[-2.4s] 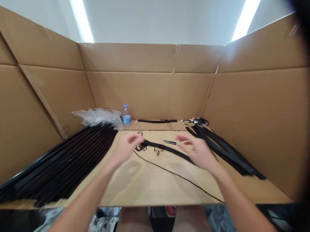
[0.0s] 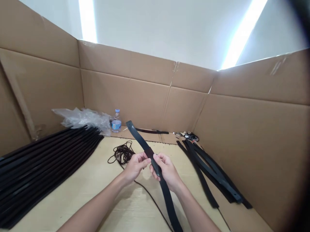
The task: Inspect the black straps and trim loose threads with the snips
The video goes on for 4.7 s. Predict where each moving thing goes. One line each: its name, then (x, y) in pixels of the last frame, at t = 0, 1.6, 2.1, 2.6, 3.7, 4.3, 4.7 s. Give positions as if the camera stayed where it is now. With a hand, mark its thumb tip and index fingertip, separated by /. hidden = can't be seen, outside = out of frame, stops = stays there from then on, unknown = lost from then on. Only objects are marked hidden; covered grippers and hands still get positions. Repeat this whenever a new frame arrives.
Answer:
black curved strap with cord wrapping: (156, 168) (160, 173) (159, 171) (157, 163) (168, 170) (167, 168) (164, 170)
tangled dark cord: (124, 153) (136, 150) (140, 148) (128, 149) (128, 159) (128, 159) (125, 155)
right hand: (156, 155)/(156, 162) (160, 154)/(157, 159) (164, 150)/(160, 155) (157, 145)/(156, 150) (156, 160)/(158, 162) (155, 162)/(157, 163) (156, 155)/(157, 160)

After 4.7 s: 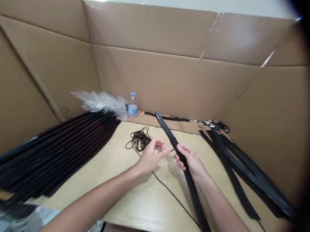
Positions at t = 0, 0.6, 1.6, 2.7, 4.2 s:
black curved strap with cord wrapping: (183, 160) (177, 156) (172, 158) (173, 156) (172, 159)
left hand: (169, 150)/(165, 146) (178, 148)/(173, 154) (168, 148)/(161, 153) (165, 145)/(158, 149) (167, 149)/(163, 155)
right hand: (178, 146)/(178, 150) (177, 144)/(172, 153) (174, 149)/(172, 154) (175, 148)/(175, 153) (169, 158)/(173, 155)

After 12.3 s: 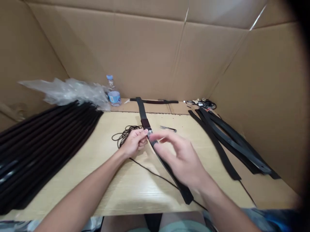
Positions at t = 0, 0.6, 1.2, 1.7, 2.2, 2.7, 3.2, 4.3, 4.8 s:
left hand: (148, 130)/(144, 138) (149, 131)/(147, 139) (151, 134)/(150, 143) (152, 137)/(150, 144) (152, 136)/(151, 143) (152, 132)/(150, 140) (152, 133)/(154, 135) (150, 130)/(145, 136) (147, 128)/(142, 135)
right hand: (159, 147)/(156, 136) (154, 133)/(155, 137) (153, 143)/(159, 140) (153, 147)/(154, 144) (157, 133)/(154, 142) (158, 131)/(155, 142) (154, 142)/(155, 141) (155, 140)/(153, 137) (158, 135)/(157, 136)

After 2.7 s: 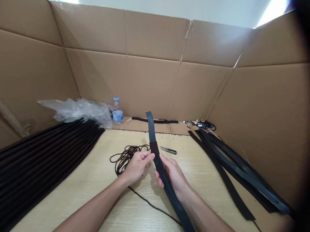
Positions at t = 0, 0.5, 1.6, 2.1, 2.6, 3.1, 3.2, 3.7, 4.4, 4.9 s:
left hand: (154, 154)/(151, 163) (154, 155)/(155, 158) (152, 152)/(147, 159) (149, 149)/(143, 157) (151, 152)/(144, 158) (152, 154)/(147, 160) (152, 154)/(146, 160) (150, 151)/(145, 157) (152, 153)/(147, 159) (151, 150)/(146, 158)
right hand: (160, 154)/(157, 166) (155, 166)/(156, 165) (157, 163)/(155, 160) (160, 158)/(159, 159) (159, 159)/(160, 160) (155, 174)/(157, 166) (155, 171)/(161, 163) (156, 166)/(156, 161) (155, 165)/(155, 166) (160, 156)/(161, 160)

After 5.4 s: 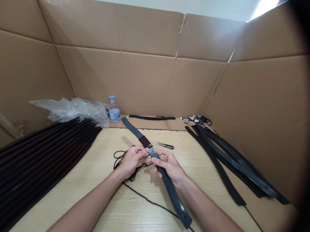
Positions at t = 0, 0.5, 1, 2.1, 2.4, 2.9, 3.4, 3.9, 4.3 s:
tangled dark cord: (124, 160) (124, 160) (123, 160) (124, 161) (124, 161) (123, 160) (123, 163) (124, 164) (125, 167)
right hand: (153, 157)/(157, 155) (152, 168)/(152, 160) (157, 149)/(156, 160) (153, 157)/(158, 159) (156, 148)/(154, 158) (153, 163)/(153, 159) (153, 158)/(152, 153) (157, 151)/(154, 150) (153, 168)/(156, 160)

